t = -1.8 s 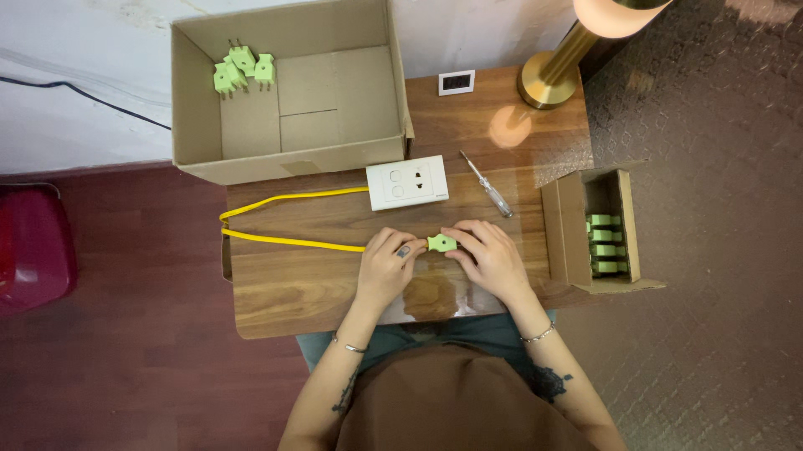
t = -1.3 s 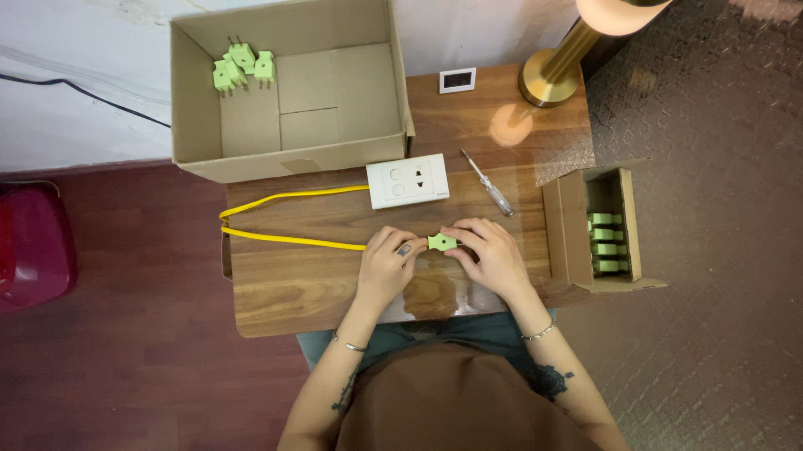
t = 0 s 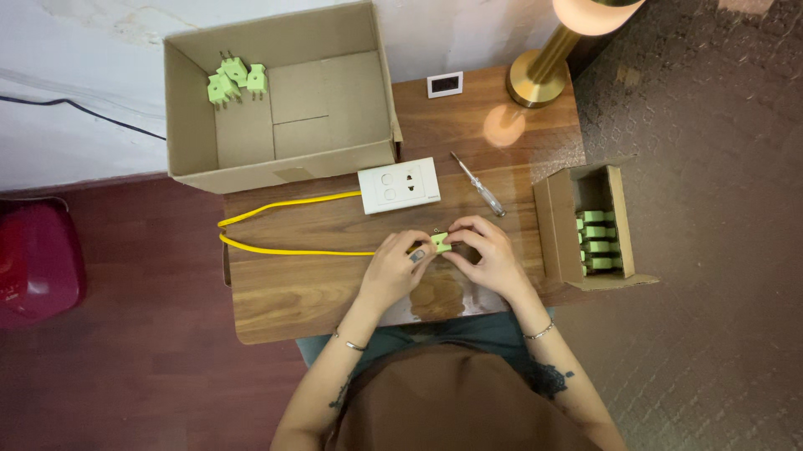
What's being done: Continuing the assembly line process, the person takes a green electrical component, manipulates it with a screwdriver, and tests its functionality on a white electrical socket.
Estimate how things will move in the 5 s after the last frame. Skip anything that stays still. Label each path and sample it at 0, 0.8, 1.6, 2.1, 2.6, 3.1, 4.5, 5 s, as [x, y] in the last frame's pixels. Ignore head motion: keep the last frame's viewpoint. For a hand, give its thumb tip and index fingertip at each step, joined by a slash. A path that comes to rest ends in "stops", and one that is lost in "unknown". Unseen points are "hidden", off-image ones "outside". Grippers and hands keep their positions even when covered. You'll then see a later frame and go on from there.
left hand: [430, 254]/[427, 253] [420, 238]/[427, 236] [423, 232]/[421, 232] [421, 233]/[419, 230] [429, 245]/[427, 239] [434, 252]/[433, 244] [426, 258]/[431, 252] [425, 257]/[436, 251]

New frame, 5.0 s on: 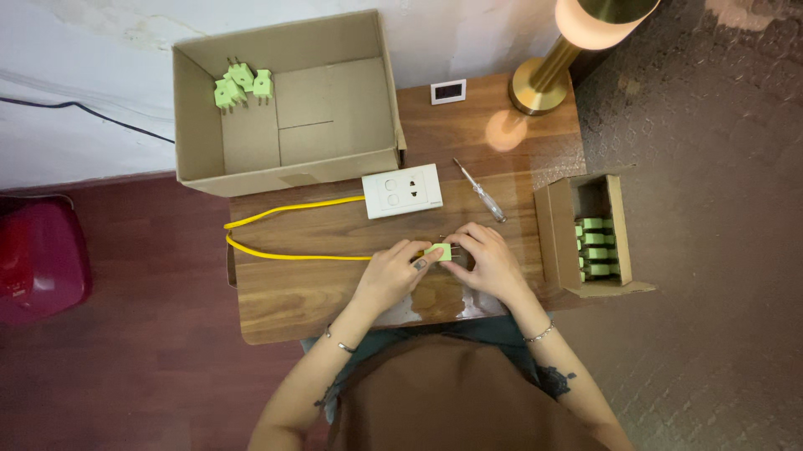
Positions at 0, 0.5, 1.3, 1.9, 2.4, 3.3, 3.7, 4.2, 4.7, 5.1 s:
green electrical plug: [439, 252] [441, 256] [435, 238] [428, 228] stops
clear-handled screwdriver: [479, 192] [479, 192] [479, 192] [479, 192] [479, 192] [479, 192] [479, 192] [480, 190] [483, 230] [465, 248]
left hand: [427, 262]/[438, 256] [430, 264]/[436, 256] [431, 249]/[431, 237] [426, 239]/[427, 226] [427, 239]/[426, 226] [431, 242]/[430, 229] [430, 243]/[430, 230] [429, 240]/[429, 228] stops
right hand: [446, 264]/[448, 244] [440, 271]/[446, 249] [456, 236]/[453, 224] [444, 236]/[444, 236] [447, 235]/[448, 235] [436, 233]/[437, 235] [434, 234]/[439, 231] [487, 208]/[497, 202] [493, 242]/[494, 235] [477, 260]/[476, 256]

